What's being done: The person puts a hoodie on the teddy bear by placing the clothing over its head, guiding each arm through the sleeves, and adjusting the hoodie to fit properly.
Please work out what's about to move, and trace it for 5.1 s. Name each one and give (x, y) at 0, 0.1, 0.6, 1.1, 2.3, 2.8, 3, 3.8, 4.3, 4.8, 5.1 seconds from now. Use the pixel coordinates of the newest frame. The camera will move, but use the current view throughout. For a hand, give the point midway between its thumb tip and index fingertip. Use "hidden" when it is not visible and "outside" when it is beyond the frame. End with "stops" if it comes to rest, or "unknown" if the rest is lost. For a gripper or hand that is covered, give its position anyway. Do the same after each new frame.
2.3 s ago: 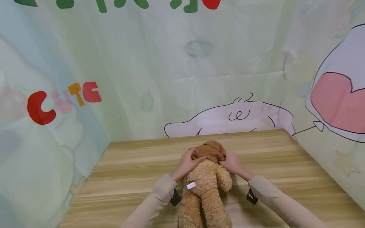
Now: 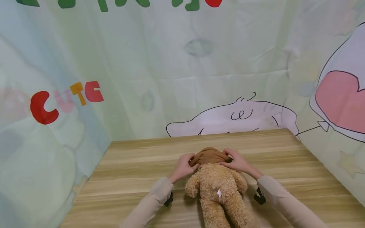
tan plush teddy bear: (217, 183) (217, 183) (219, 183) (218, 183) (215, 189) (214, 188) (212, 188) (209, 186) (208, 182) stops
small brown hoodie: (210, 156) (209, 156) (212, 157) (210, 156) (212, 165) (210, 159) (210, 159) (207, 155) (209, 151) stops
left hand: (191, 163) (193, 164) (194, 163) (194, 161) (195, 162) (196, 158) (200, 159) (194, 153) (190, 156) (189, 161) (188, 159)
right hand: (213, 161) (214, 161) (216, 162) (213, 161) (214, 165) (210, 160) (207, 160) (210, 155) (212, 151) (214, 160) (213, 161)

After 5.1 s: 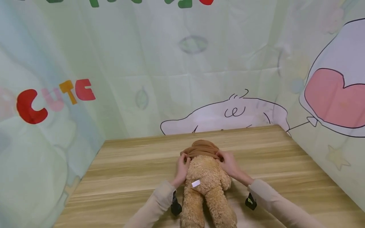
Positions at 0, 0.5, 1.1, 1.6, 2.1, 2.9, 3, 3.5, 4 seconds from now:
tan plush teddy bear: (204, 176) (206, 172) (204, 169) (202, 170) (199, 169) (202, 168) (202, 168) (203, 172) (205, 174)
left hand: (183, 156) (181, 157) (185, 161) (182, 165) (177, 163) (182, 158) (182, 158) (188, 166) (187, 168)
right hand: (208, 158) (215, 166) (210, 163) (206, 165) (208, 164) (208, 159) (207, 159) (204, 166) (206, 170)

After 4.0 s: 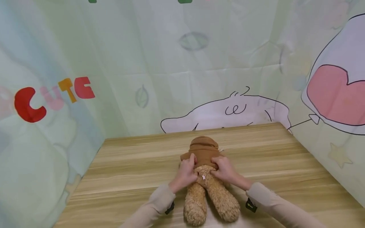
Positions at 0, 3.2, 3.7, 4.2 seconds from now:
tan plush teddy bear: (205, 172) (206, 164) (203, 169) (204, 173)
small brown hoodie: (204, 152) (204, 144) (202, 147) (204, 153)
right hand: (206, 168) (211, 162) (205, 158) (205, 164)

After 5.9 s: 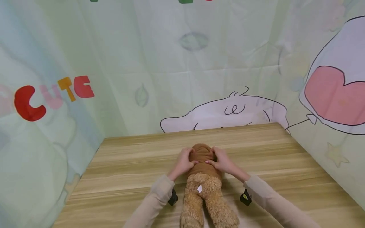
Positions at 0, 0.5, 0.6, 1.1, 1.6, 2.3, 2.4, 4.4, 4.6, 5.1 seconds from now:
tan plush teddy bear: (204, 182) (205, 186) (205, 186) (208, 185) (209, 187) (208, 184) (208, 184) (201, 180) (204, 169) (206, 167)
small brown hoodie: (202, 161) (205, 168) (205, 169) (209, 166) (210, 167) (209, 167) (208, 166) (202, 163) (203, 150) (205, 149)
left hand: (190, 157) (186, 167) (186, 168) (192, 162) (192, 162) (189, 166) (189, 162) (177, 176) (181, 165) (187, 162)
right hand: (201, 158) (207, 165) (206, 166) (197, 145) (200, 147) (201, 144) (201, 146) (211, 170) (211, 163) (211, 160)

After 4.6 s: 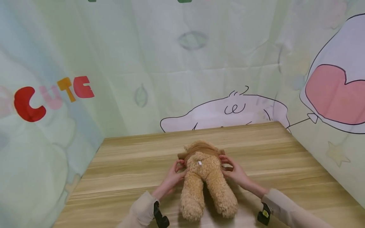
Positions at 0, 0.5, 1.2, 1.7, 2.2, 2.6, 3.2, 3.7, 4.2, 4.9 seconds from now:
tan plush teddy bear: (204, 168) (206, 167) (203, 161) (204, 158) (203, 161) (208, 170) (206, 174) (204, 170) (205, 179) (204, 173)
small brown hoodie: (202, 149) (205, 149) (202, 142) (208, 141) (204, 143) (204, 152) (204, 157) (204, 153) (204, 165) (204, 156)
left hand: (181, 165) (187, 162) (183, 156) (183, 158) (181, 165) (185, 164) (185, 163) (187, 164) (187, 164) (182, 161)
right hand: (211, 162) (211, 160) (212, 157) (212, 154) (211, 159) (215, 165) (210, 161) (208, 161) (208, 165) (208, 161)

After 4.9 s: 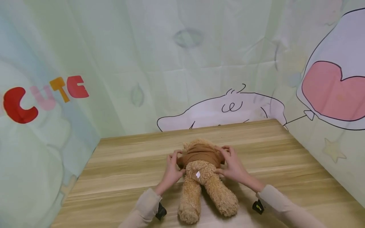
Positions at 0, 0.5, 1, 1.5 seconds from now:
left hand: (179, 161) (187, 163) (193, 168) (193, 167)
right hand: (205, 160) (199, 161) (204, 170) (203, 170)

